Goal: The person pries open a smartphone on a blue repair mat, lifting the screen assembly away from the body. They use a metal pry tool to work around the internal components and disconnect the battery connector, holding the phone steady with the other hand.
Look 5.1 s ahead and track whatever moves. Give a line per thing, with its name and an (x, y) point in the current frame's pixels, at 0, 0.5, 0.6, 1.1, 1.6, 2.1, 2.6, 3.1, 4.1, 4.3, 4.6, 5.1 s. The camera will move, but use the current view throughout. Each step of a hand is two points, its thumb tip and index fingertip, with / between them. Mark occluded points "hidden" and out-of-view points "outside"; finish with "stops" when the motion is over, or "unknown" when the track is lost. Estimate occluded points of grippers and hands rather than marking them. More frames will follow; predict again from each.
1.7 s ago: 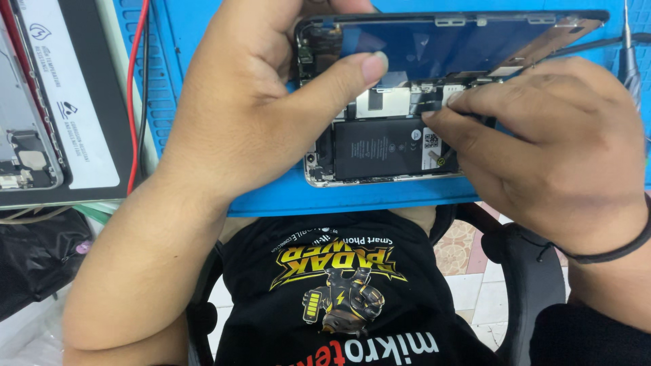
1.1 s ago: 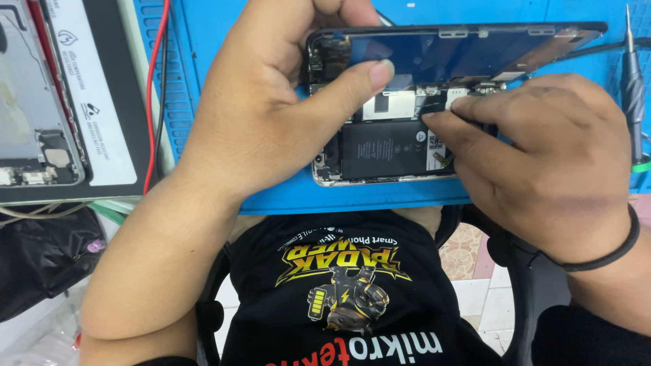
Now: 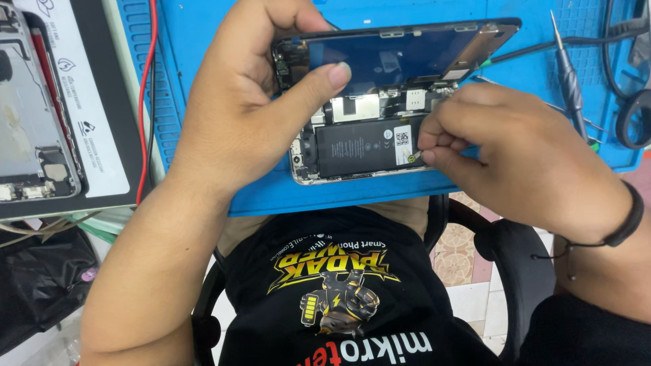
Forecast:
small metal connector bracket: (416, 157) (419, 154) (418, 156) (422, 152) (419, 130) (412, 116) (401, 114) stops
left hand: (342, 79)/(320, 44) (341, 75)/(319, 44) (340, 77)/(317, 43) (343, 76)/(321, 45) (340, 81)/(312, 50) (336, 80)/(307, 49) (335, 79)/(307, 46) stops
right hand: (431, 161)/(434, 146) (429, 165)/(430, 139) (423, 169)/(427, 141) (424, 164)/(428, 136) (420, 140)/(431, 126) (424, 108)/(441, 103) (412, 99)/(424, 91) (418, 103)/(423, 104) (406, 122)/(413, 105) (412, 132)/(412, 121) (420, 134)/(411, 119) (415, 128)/(410, 112)

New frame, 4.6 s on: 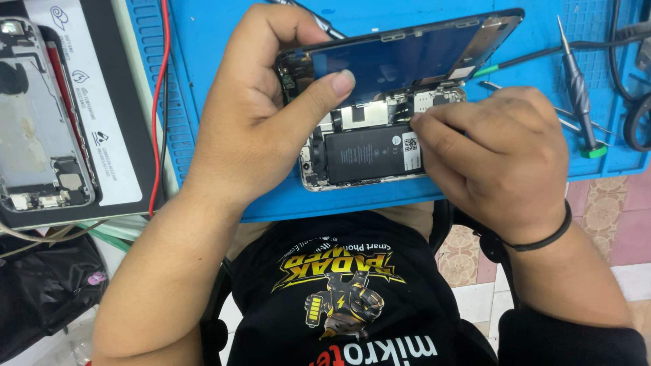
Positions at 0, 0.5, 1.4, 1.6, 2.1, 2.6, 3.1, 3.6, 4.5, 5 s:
precision screwdriver with green cap: (576, 86) (576, 86) (576, 86) (576, 86) (576, 86) (576, 86) (576, 86) outside (485, 107) (474, 106)
left hand: (346, 86)/(318, 53) (347, 86)/(319, 54) (347, 85)/(319, 55) (346, 85)/(318, 55) (346, 85)/(318, 55) (344, 87)/(316, 54) (341, 90)/(307, 43) (338, 94)/(301, 46) (352, 85)/(317, 42) (354, 85)/(321, 48)
right hand: (427, 140)/(418, 126) (422, 134)/(418, 119) (410, 133)/(413, 107) (414, 135)/(419, 107) (409, 140)/(414, 120) (413, 143)/(416, 126) (572, 122)/(602, 98) outside (518, 123)/(508, 106) (516, 121)/(510, 97)

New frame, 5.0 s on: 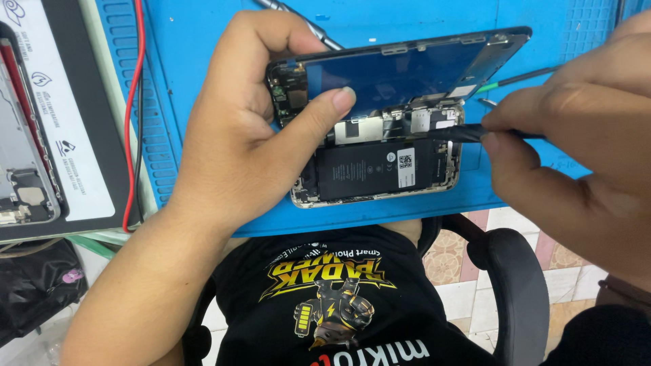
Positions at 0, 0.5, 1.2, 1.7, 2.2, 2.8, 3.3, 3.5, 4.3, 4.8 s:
precision screwdriver with green cap: (470, 133) (435, 139) (434, 140) (446, 142) (454, 137) (452, 138) (452, 137) hidden hidden hidden
left hand: (346, 103)/(312, 65) (344, 102)/(307, 58) (341, 102)/(307, 59) (341, 104)/(307, 61) (341, 102)/(307, 58) (357, 122)/(308, 62) (358, 120)/(302, 59) (354, 113)/(302, 60) (349, 112)/(307, 63) (344, 109)/(304, 74)
right hand: (509, 143)/(504, 120) (458, 172)/(467, 136) (464, 165)/(465, 129) (469, 167)/(482, 138) (467, 164)/(492, 145) (463, 159)/(498, 142) (452, 160)/(496, 139) (462, 157)/(476, 127) (448, 149)/(487, 123) (455, 152)/(500, 140)

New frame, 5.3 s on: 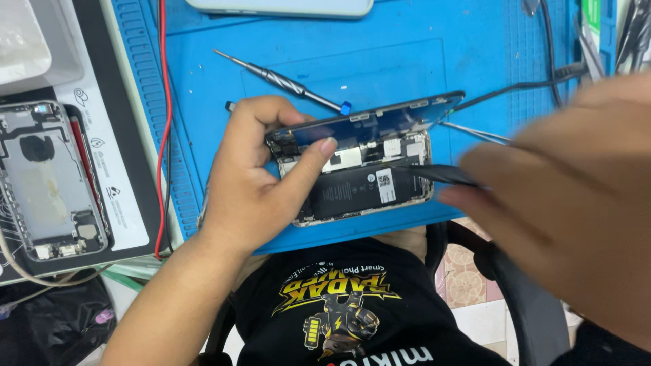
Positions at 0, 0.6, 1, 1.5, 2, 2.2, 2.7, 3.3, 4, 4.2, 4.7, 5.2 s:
precision screwdriver with green cap: (453, 175) (529, 51) (533, 62) (454, 180) (434, 180) (432, 179) (429, 182) (427, 181) (428, 179) (428, 180) (427, 184) (478, 188)
left hand: (327, 149)/(296, 118) (323, 162)/(299, 137) (336, 186)/(330, 173) (347, 197)/(342, 168) (350, 199)/(347, 167) (348, 195)/(346, 171) (348, 198)/(344, 174) (349, 198)/(345, 175) (349, 198)/(347, 174) (349, 197)/(347, 173) (350, 198)/(349, 174) (345, 179)/(333, 122)
right hand: (488, 211)/(502, 182) (525, 59)/(553, 45) (554, 83)/(569, 69) (474, 176)/(477, 165) (452, 175)/(457, 173) (448, 176)/(453, 172) (447, 178)/(450, 172) (444, 175)/(445, 171) (441, 175)/(447, 168) (444, 176)/(450, 169) (441, 178)/(456, 165) (494, 182)/(507, 175)

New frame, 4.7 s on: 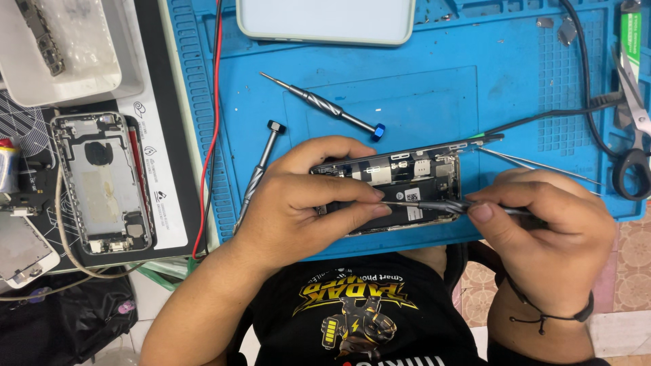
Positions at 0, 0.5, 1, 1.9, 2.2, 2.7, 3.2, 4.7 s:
opened smartphone with hinged screen: (391, 185) (388, 186) (389, 175) (376, 174) (370, 172) (368, 173) (363, 174) (390, 174)
precision screwdriver with green cap: (456, 207) (507, 214) (491, 184) hidden hidden hidden hidden (445, 172)
left hand: (380, 217)/(380, 195) (375, 199)/(369, 145) (353, 162)/(341, 126) (335, 158)/(316, 123) (325, 151)/(300, 116) (321, 151)/(293, 113) (319, 152)/(289, 114) (368, 194)/(360, 174)
right hand: (470, 203)/(487, 190) (525, 210)/(539, 203) (507, 196)/(526, 175) (453, 180)/(487, 159) (448, 166)/(488, 164) (437, 157)/(472, 149) (443, 162)/(452, 141) (461, 173)/(480, 154)

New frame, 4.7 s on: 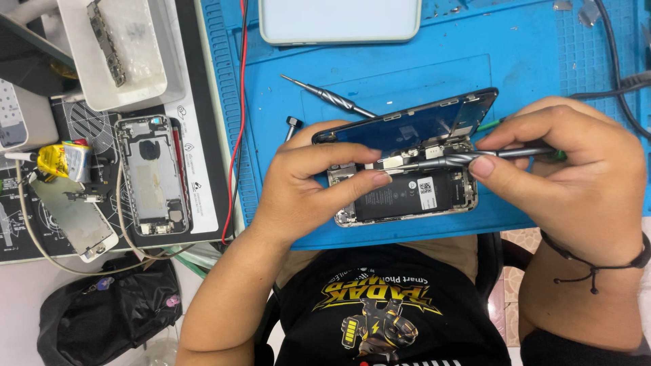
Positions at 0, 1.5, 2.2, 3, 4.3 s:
precision screwdriver with green cap: (460, 160) (460, 159) (460, 159) (459, 163) (483, 157)
left hand: (381, 182)/(374, 163) (383, 183)/(375, 168) (382, 183)/(375, 169) (380, 183)/(373, 169) (384, 181)/(364, 125)
right hand: (476, 160)/(494, 140) (474, 161)/(491, 140) (479, 158)/(494, 139) (477, 157)/(494, 145) (499, 150)/(516, 141)

